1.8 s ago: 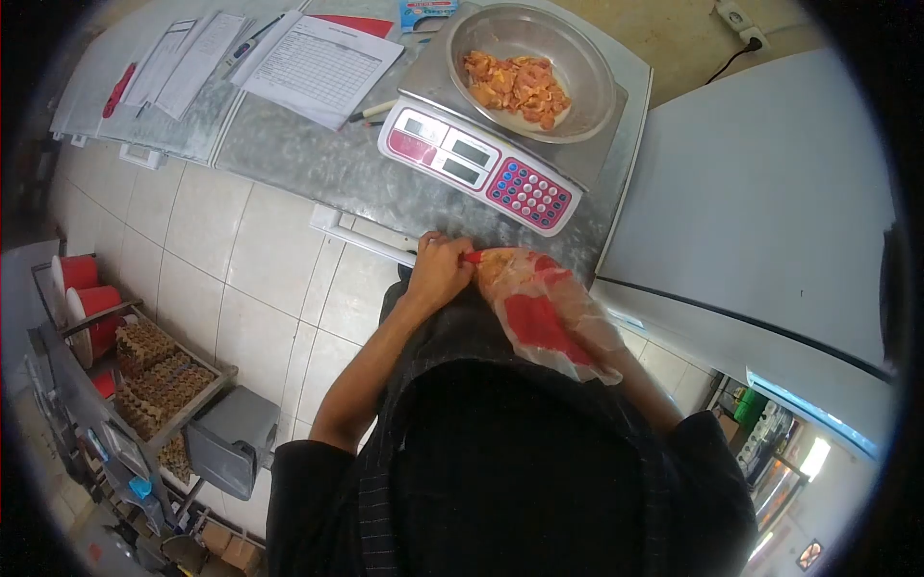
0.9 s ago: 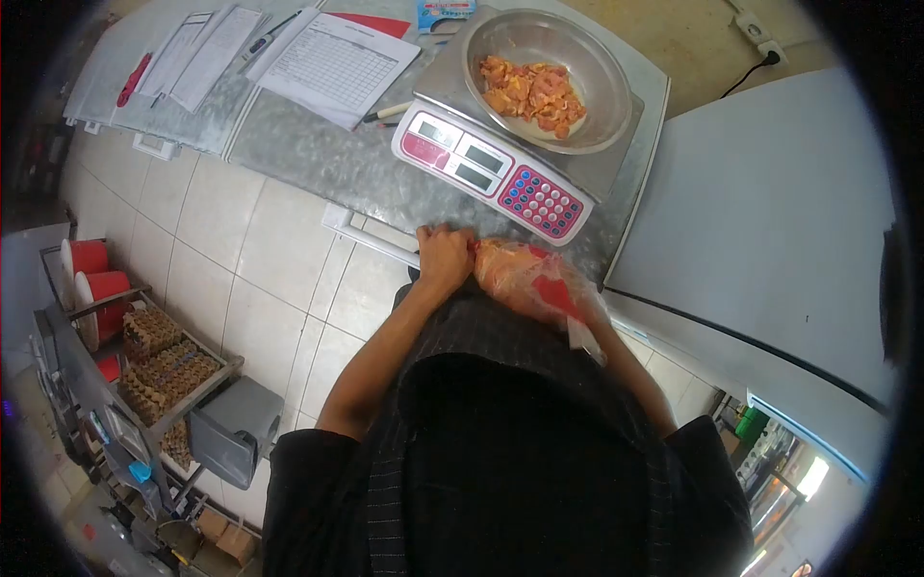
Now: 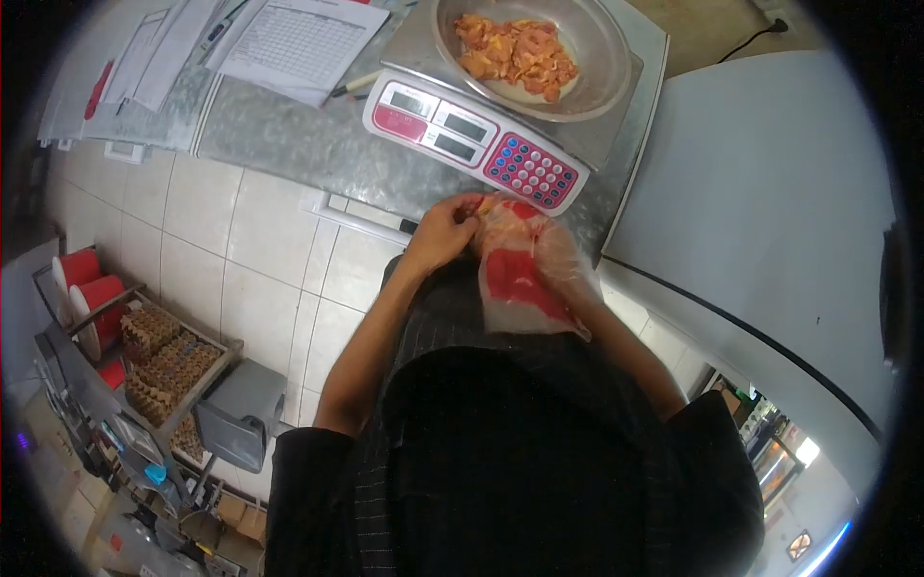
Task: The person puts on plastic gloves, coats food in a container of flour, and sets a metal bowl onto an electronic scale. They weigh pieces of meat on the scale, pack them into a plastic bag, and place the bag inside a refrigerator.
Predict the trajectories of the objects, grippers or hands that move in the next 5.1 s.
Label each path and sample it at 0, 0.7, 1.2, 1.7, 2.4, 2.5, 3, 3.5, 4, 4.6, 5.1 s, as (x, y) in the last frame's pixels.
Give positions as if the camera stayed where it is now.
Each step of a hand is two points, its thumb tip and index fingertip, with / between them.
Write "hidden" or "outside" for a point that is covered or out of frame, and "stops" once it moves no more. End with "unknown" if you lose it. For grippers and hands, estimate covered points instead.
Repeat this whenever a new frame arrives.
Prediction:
red and clear plastic bag of meat: (520, 265) (531, 248) (525, 265) (529, 271) (516, 255) (514, 259) (504, 257) (495, 251) (507, 253) (535, 280) (500, 263)
handful of raw meat pieces: hidden hidden hidden (568, 236) (525, 17) (527, 16) outside outside outside hidden hidden
left hand: (474, 220)/(478, 198) (496, 206)/(498, 209) (481, 180)/(471, 202) (486, 211)/(477, 200) (517, 318)/(537, 303) (517, 320)/(536, 305) (512, 321)/(539, 301) (520, 317)/(541, 298) (518, 308)/(543, 288) (509, 270)/(519, 255) (510, 290)/(513, 282)
right hand: (511, 231)/(512, 229) (513, 217)/(501, 209) (517, 256)/(518, 242) (573, 236)/(564, 223) (532, 24)/(517, 14) (541, 21)/(518, 1) (539, 14)/outside outside outside (587, 216)/(571, 202) (497, 250)/(495, 241)

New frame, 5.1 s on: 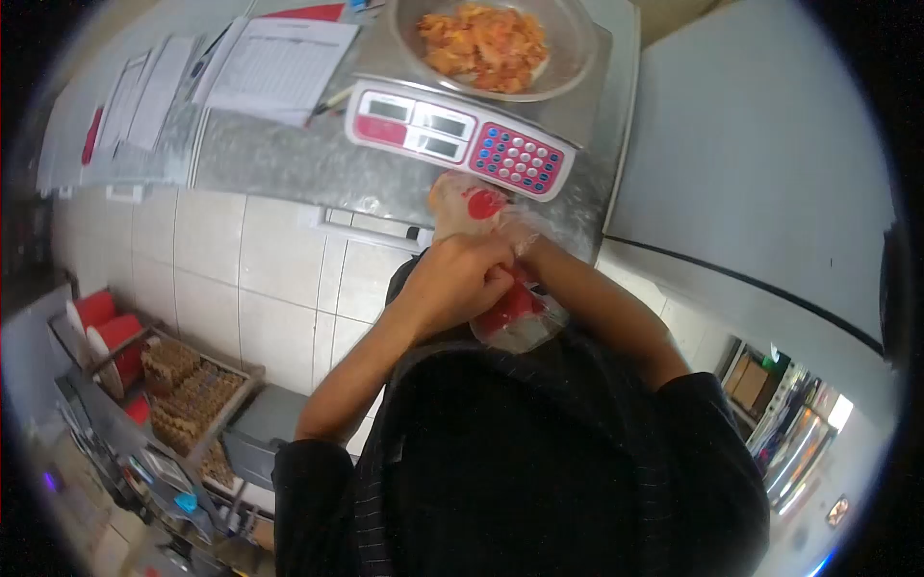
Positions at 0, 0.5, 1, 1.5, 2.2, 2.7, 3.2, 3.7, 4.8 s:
red and clear plastic bag of meat: (494, 252) (513, 260) (511, 261) (499, 252) (499, 244) (489, 246) (484, 243) (470, 245) (487, 254)
left hand: (502, 276)/(503, 267) (442, 220)/(451, 216) (452, 219)/(463, 210) (443, 207)/(460, 202) (449, 196)/(456, 196) (426, 184)/(438, 187) (425, 182)/(437, 184) (434, 192)/(440, 192) (406, 207)/(402, 198)
right hand: (492, 242)/(490, 233) (498, 263)/(491, 254) (487, 263)/(480, 252) (477, 231)/(473, 219) (492, 238)/(488, 227) (508, 254)/(502, 240) (474, 244)/(470, 226) (484, 248)/(478, 238) outside

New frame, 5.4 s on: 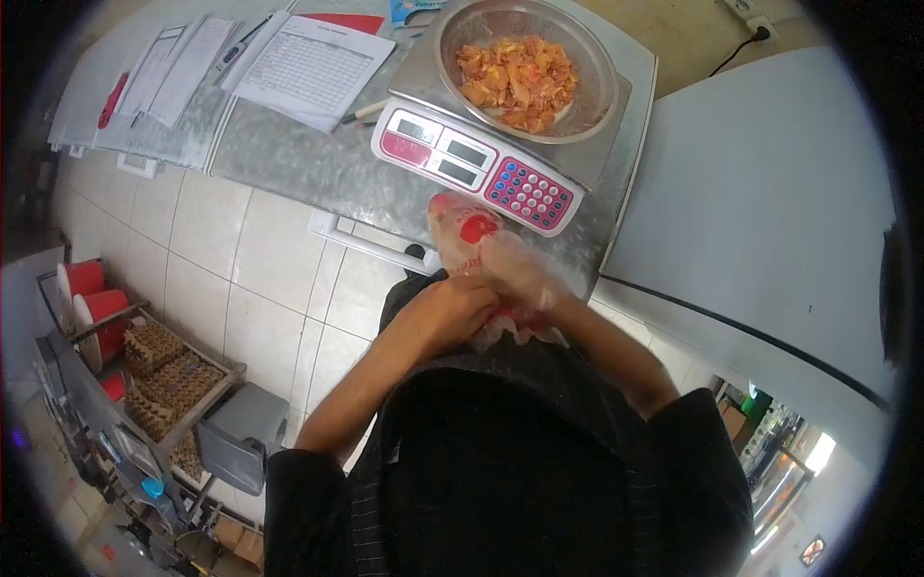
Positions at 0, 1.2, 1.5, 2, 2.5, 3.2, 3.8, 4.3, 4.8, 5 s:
left hand: (486, 314)/(495, 302) (432, 202)/(442, 200) (429, 204)/(438, 203) (428, 205)/(437, 204) (427, 218)/(436, 215) (432, 222)/(440, 220) (431, 224)/(436, 223) (445, 229)/(451, 229) (425, 224)/(430, 222) (426, 223)/(431, 222)
right hand: (489, 282)/(486, 269) (455, 251)/(458, 232) (455, 251)/(458, 232) (458, 261)/(458, 244) (469, 276)/(466, 261) (471, 279)/(472, 259) (467, 261)/(472, 238) (474, 273)/(479, 240) (483, 300)/(487, 250) (494, 287)/(507, 245)

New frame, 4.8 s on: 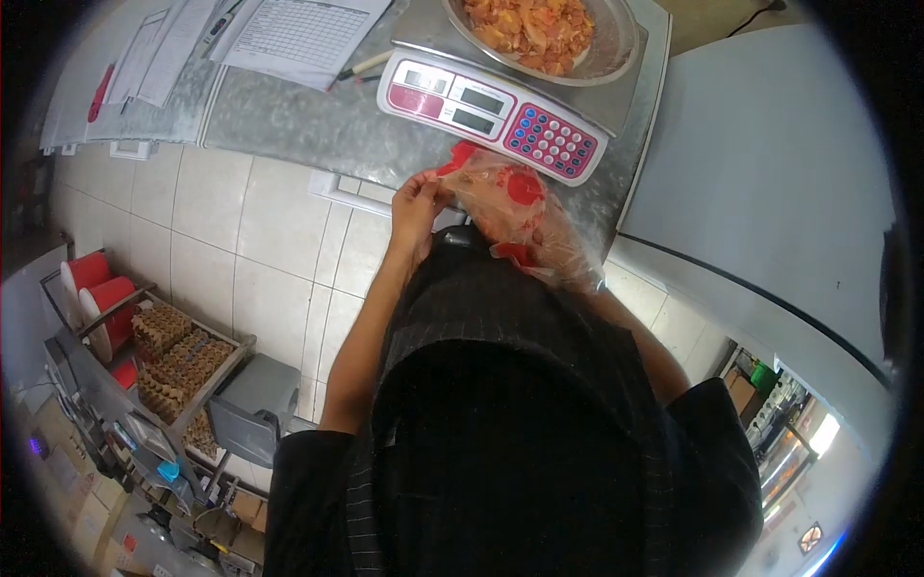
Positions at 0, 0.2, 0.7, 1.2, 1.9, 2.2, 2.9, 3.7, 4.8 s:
handful of raw meat pieces: hidden hidden hidden hidden (539, 217) (567, 213) outside hidden hidden
left hand: (437, 177)/(443, 175) (439, 176)/(444, 174) (439, 173)/(443, 172) (449, 196)/(455, 190) (431, 198)/(434, 195) (426, 198)/(430, 198) (423, 196)/(429, 194) (428, 202)/(430, 198) (434, 207)/(427, 186)
right hand: (503, 257)/(507, 203) (515, 243)/(528, 198) (520, 240)/(538, 189) (511, 226)/(528, 195) (535, 249)/(545, 241) (557, 228)/(562, 225) (584, 1)/outside (535, 217)/(538, 192) (605, 30)/outside

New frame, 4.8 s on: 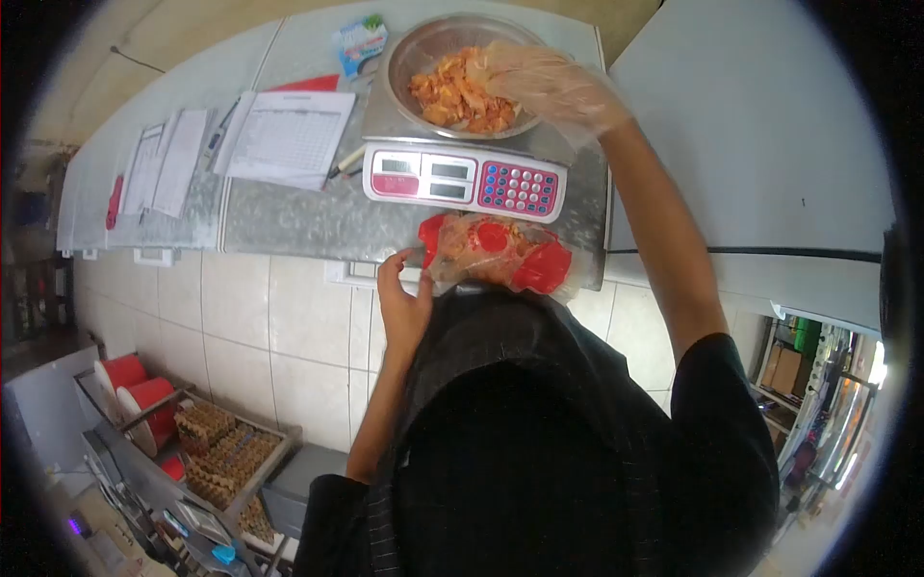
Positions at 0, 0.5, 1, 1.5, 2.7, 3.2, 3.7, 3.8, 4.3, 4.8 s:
red and clear plastic bag of meat: (494, 254) (492, 253) (495, 246) (639, 357) (761, 434) (755, 369) (728, 400) (720, 410) (778, 374) (875, 311)
glass refrigerator door with grey frame: hidden hidden hidden hidden (838, 298) (838, 298) (848, 299) (848, 303) (854, 361) (840, 375)
left hand: (427, 272)/(417, 256) (545, 312)/(562, 279) (537, 295)/(539, 287) (639, 391)/(649, 379) (773, 423)/(761, 417) (770, 393)/(758, 374) (743, 431)/(731, 409) (735, 441)/(723, 418) (789, 399)/(785, 373) (867, 326)/(876, 316)
right hand: (504, 82)/(498, 51) (504, 35)/(493, 21) (636, 250)/(640, 230) (638, 366)/(636, 328) (776, 461)/(771, 445) (827, 376)/(821, 368) (847, 319)/(842, 312) (847, 321)/(842, 313) (822, 404)/(820, 397) (811, 420)/(809, 415)

